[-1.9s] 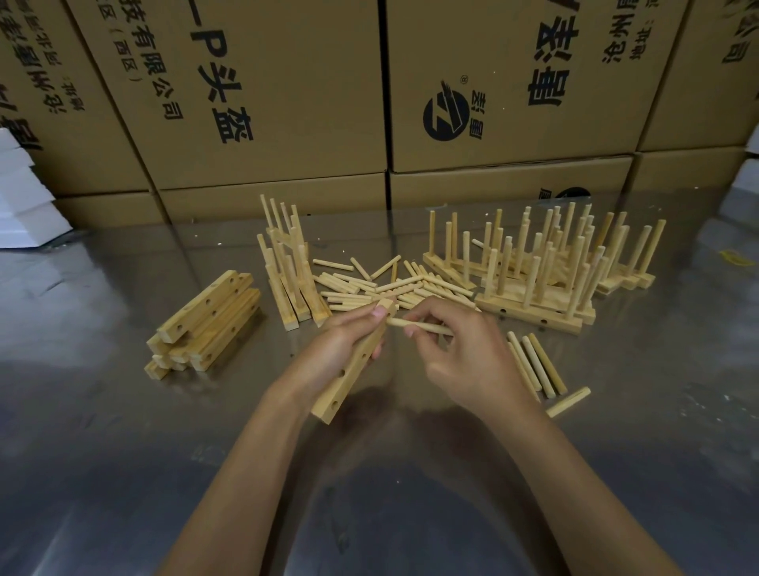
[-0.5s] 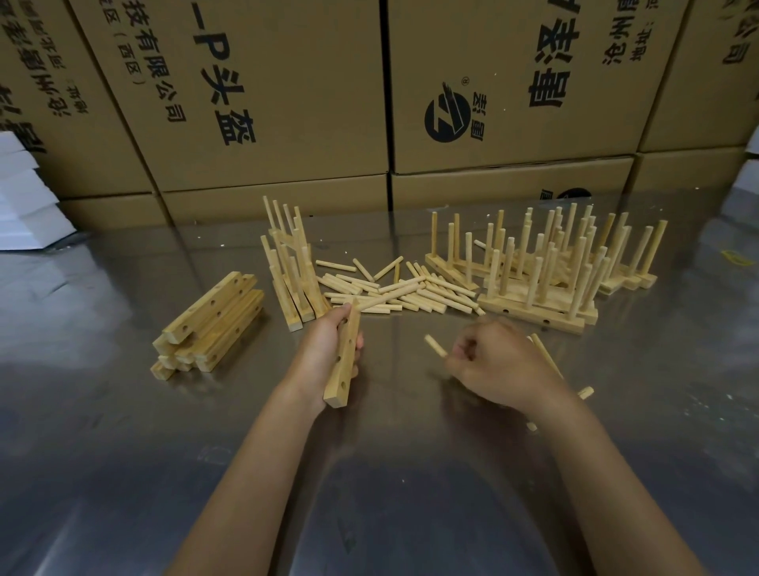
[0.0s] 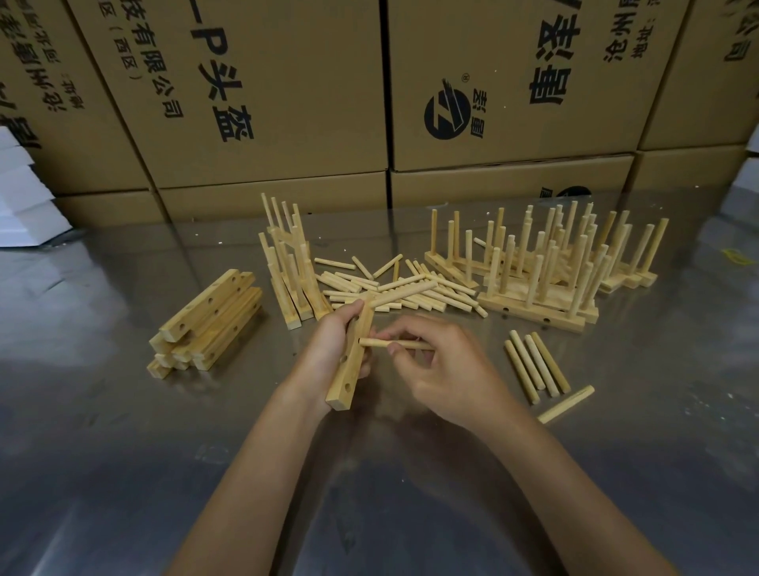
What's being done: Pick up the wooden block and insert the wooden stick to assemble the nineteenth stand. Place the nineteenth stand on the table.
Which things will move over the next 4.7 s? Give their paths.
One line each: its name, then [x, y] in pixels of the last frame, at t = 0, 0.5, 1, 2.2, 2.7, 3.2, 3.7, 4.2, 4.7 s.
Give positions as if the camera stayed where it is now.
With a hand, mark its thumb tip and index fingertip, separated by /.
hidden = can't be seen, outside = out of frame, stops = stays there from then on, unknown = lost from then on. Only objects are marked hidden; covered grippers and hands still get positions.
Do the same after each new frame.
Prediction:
wooden block with holes: [351, 355] [360, 361] [361, 360] [333, 346] stops
wooden stick: [403, 293] [417, 311] [412, 307] [367, 278] [364, 282] [344, 271] [356, 279] [343, 273] [295, 285]
wooden stick: [397, 344] [403, 349] [403, 350] [368, 314] [373, 320] [353, 297] [369, 306] [361, 301] [332, 304]
wooden stick: hidden hidden hidden [374, 368] [372, 368] [396, 333] [374, 344] [373, 338] [374, 331]
left hand: [363, 303]/[383, 319] [367, 303]/[377, 317] [364, 303]/[368, 311] [326, 304]/[344, 314] [322, 293]/[343, 310] [320, 303]/[340, 304] [324, 304]/[348, 313] [312, 300]/[340, 307] [283, 307]/[301, 299]
right hand: [392, 347]/[374, 340] [398, 345]/[384, 353] [397, 348]/[386, 356] [373, 367]/[354, 367] [378, 362]/[361, 373] [388, 322]/[390, 328] [370, 338]/[369, 346] [366, 333]/[369, 335] [359, 366]/[371, 380]

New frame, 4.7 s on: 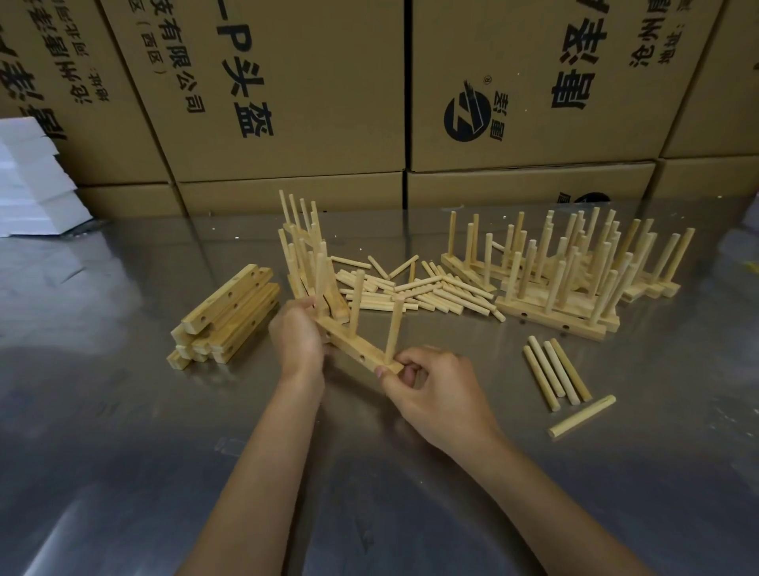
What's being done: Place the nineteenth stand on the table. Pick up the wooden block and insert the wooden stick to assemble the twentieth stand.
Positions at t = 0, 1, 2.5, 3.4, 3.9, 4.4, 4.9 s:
wooden block with holes: [353, 344] [284, 301] [293, 304] stops
wooden block with holes: [221, 298] [223, 295] [392, 326] [423, 344] [411, 335] [380, 333] [401, 343]
wooden stick: [320, 283] [269, 256] stops
wooden stick: [356, 303] [282, 267] stops
wooden stick: [394, 331] hidden [292, 284] stops
wooden stick: [546, 367] [546, 367] [475, 288] [498, 308] [476, 294] [432, 284] [457, 302]
wooden stick: [541, 378] [541, 378] [541, 378] [541, 378] [541, 378] [443, 336] [445, 340]
left hand: [303, 304]/[321, 297] [223, 319]/[206, 285] [400, 335]/[400, 303] [447, 319]/[442, 305] [430, 306]/[425, 295] [387, 303]/[399, 300] [409, 310]/[413, 306]
right hand: [378, 365]/[390, 380] [275, 313]/[308, 333] [467, 299]/[471, 310] [472, 304]/[467, 301] [456, 305]/[471, 286] [446, 343]/[443, 341] [449, 342]/[430, 338]

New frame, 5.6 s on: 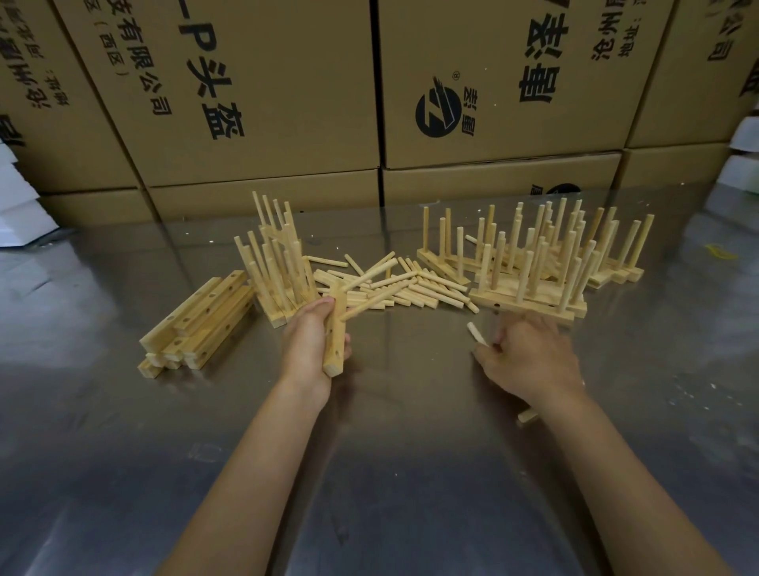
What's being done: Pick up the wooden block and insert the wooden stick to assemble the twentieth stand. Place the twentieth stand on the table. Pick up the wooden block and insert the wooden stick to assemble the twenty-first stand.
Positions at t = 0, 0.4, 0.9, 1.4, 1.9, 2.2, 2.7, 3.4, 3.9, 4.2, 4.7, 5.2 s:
wooden block with holes: [336, 329] [343, 330] [354, 332] [339, 331] [333, 329] [308, 350] [265, 324] [255, 308] stops
wooden block with holes: hidden hidden hidden hidden hidden hidden hidden [170, 312] [210, 246] [307, 251] [369, 315] [380, 340]
wooden stick: [370, 274] [377, 274] [388, 282] [358, 270] [315, 265] [262, 297] [233, 281] [234, 272] [232, 268] [231, 266] stops
wooden stick: [371, 302] [379, 301] [392, 314] [366, 295] [337, 296] [297, 316] [245, 296] [248, 284] [246, 280] [245, 278] stops
wooden stick: [493, 353] [394, 347] [388, 357] [374, 327] [362, 329] [332, 337] [260, 312] [264, 286] [261, 285] stops
wooden stick: [550, 356] [550, 356] [550, 356] [550, 356] [550, 356] [550, 356] [550, 356] [550, 356] [550, 356] [511, 357] [451, 357] [457, 301]
left hand: [333, 302]/[340, 297] [338, 303]/[346, 298] [343, 305]/[351, 298] [322, 306]/[333, 299] [306, 316]/[318, 308] [225, 314]/[207, 295] [212, 332]/[182, 315] [186, 331]/[151, 305] [200, 273]/[199, 254] [299, 270]/[331, 259] [363, 306]/[401, 314] [389, 309]/[408, 297]
right hand: [482, 343]/[497, 346] [393, 350]/[380, 349] [388, 354]/[367, 353] [374, 334]/[400, 306] [345, 370]/[359, 382] [335, 375]/[355, 392] [265, 339]/[284, 343] [263, 305]/[281, 330] [296, 328]/[286, 345] [378, 315]/[366, 323] [445, 345]/[477, 355] [436, 301]/[427, 295]

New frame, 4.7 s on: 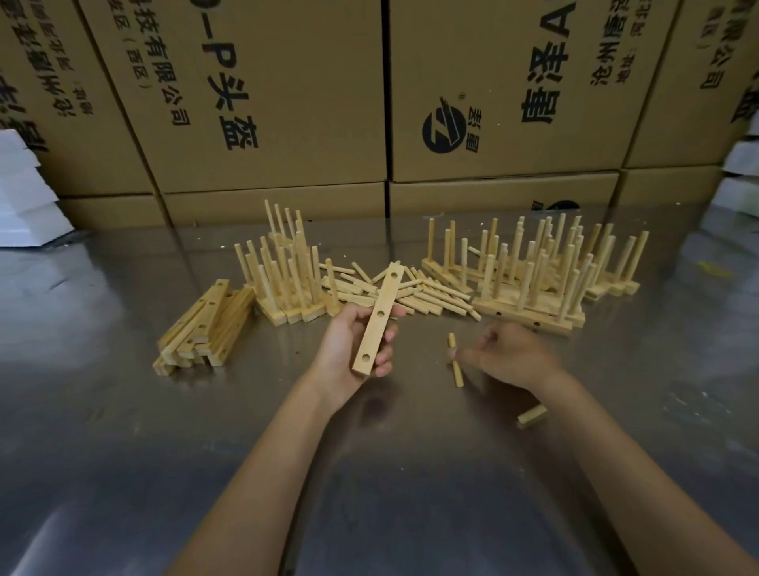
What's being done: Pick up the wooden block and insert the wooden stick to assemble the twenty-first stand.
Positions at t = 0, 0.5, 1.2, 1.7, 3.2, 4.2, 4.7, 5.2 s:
wooden block with holes: [378, 318] [388, 342] [390, 347] [391, 349] [370, 342] [366, 340] [375, 342] [382, 342]
wooden stick: [455, 360] [463, 306] [451, 320] [451, 321] [420, 301] [417, 298] [422, 285] [433, 293]
wooden stick: [546, 409] [546, 409] [546, 409] [546, 409] [410, 340] [399, 346] [415, 328] [424, 329]
left hand: [372, 310]/[408, 318] [397, 313]/[415, 303] [407, 323]/[418, 297] [408, 322]/[417, 299] [376, 308]/[383, 299] [370, 309]/[379, 300] [382, 310]/[399, 309] [388, 311]/[402, 302]
right hand: [449, 349]/[480, 360] [442, 306]/[434, 301] [441, 320]/[433, 312] [433, 314]/[433, 311] [406, 342]/[396, 341] [397, 338]/[399, 358] [399, 331]/[407, 329] [408, 328]/[415, 331]

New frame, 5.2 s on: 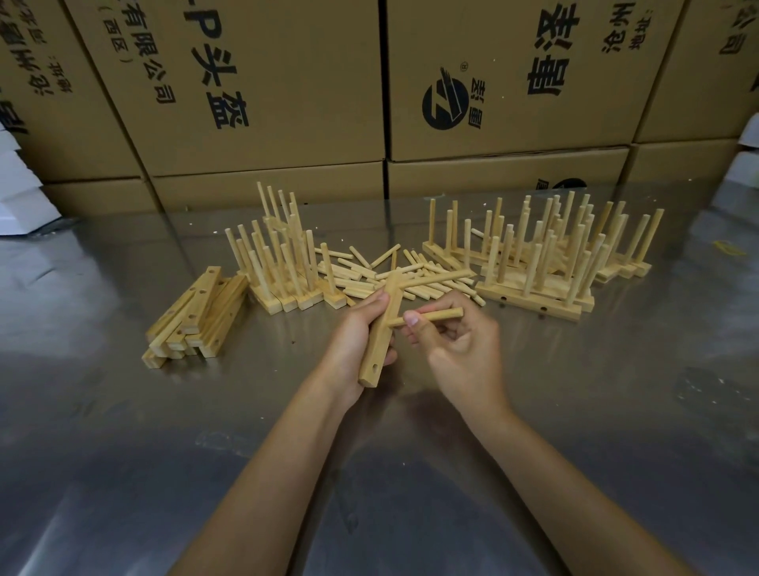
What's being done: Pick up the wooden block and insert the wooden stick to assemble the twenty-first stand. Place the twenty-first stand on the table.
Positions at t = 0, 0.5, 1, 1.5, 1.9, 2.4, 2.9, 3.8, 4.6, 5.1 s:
wooden block with holes: [382, 330] [358, 326] [358, 325] [355, 324] [358, 328] [357, 328] [353, 323] [357, 337] [306, 309] [288, 297]
wooden stick: [435, 278] [392, 265] [392, 261] [384, 262] [386, 268] [388, 270] [369, 256] [316, 298] [261, 280] [252, 263]
wooden stick: [426, 317] [392, 295] [389, 291] [383, 290] [388, 299] [391, 301] [372, 285] [351, 306] [299, 278] [283, 266]
wooden stick: hidden hidden [458, 293] [380, 345] [381, 351] [379, 354] [379, 326] [396, 315] [340, 277] [319, 272]
left hand: [387, 297]/[402, 288] [357, 295]/[373, 292] [357, 294]/[373, 291] [352, 295]/[371, 297] [352, 297]/[372, 296] [351, 297]/[360, 297] [343, 296]/[363, 298] [291, 316]/[309, 307] [267, 312]/[278, 306] [295, 308]/[281, 305]
right hand: [408, 316]/[416, 319] [457, 305]/[455, 285] [461, 294]/[457, 291] [382, 347]/[372, 337] [387, 349]/[373, 352] [390, 355]/[376, 359] [368, 320]/[408, 280] [389, 350]/[393, 350] [342, 303]/[345, 292] [318, 297]/[326, 295]

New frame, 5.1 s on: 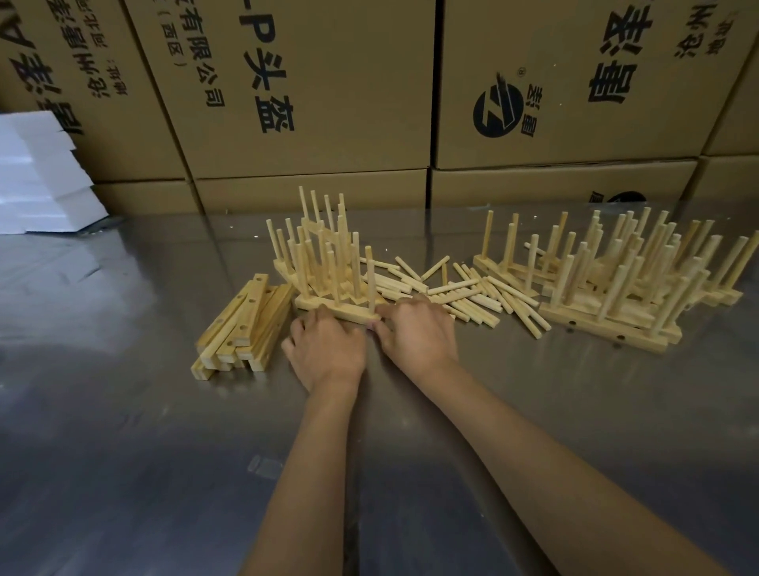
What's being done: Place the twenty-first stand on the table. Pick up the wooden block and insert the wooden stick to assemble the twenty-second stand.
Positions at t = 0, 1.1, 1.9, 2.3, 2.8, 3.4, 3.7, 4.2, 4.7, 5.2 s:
wooden block with holes: [337, 310] [321, 289] stops
wooden block with holes: [250, 309] [240, 309] [472, 324] [397, 355] [383, 355] [412, 378] [415, 384] [420, 383] [420, 379] [406, 362]
wooden stick: [302, 272] [289, 251] stops
wooden stick: [334, 277] [316, 257] stops
wooden stick: [371, 285] [345, 265] stops
wooden stick: hidden hidden hidden [469, 316] [445, 349] [482, 339] [481, 347] [488, 351] [484, 351] [461, 326]
left hand: [346, 323]/[330, 317] [257, 329]/[236, 328] [474, 314]/[464, 315] [386, 294]/[405, 321] [376, 295]/[399, 320] [442, 320]/[467, 336] [447, 324]/[466, 326] [456, 323]/[467, 315] [460, 321]/[473, 308] [425, 317]/[436, 340]
right hand: [371, 312]/[377, 309] [364, 295]/[374, 285] [484, 310]/[469, 333] [461, 326]/[449, 304] [436, 343]/[439, 339] [474, 338]/[454, 318] [471, 340]/[450, 322] [475, 345]/[462, 357] [475, 339]/[458, 353] [541, 332]/[535, 324]

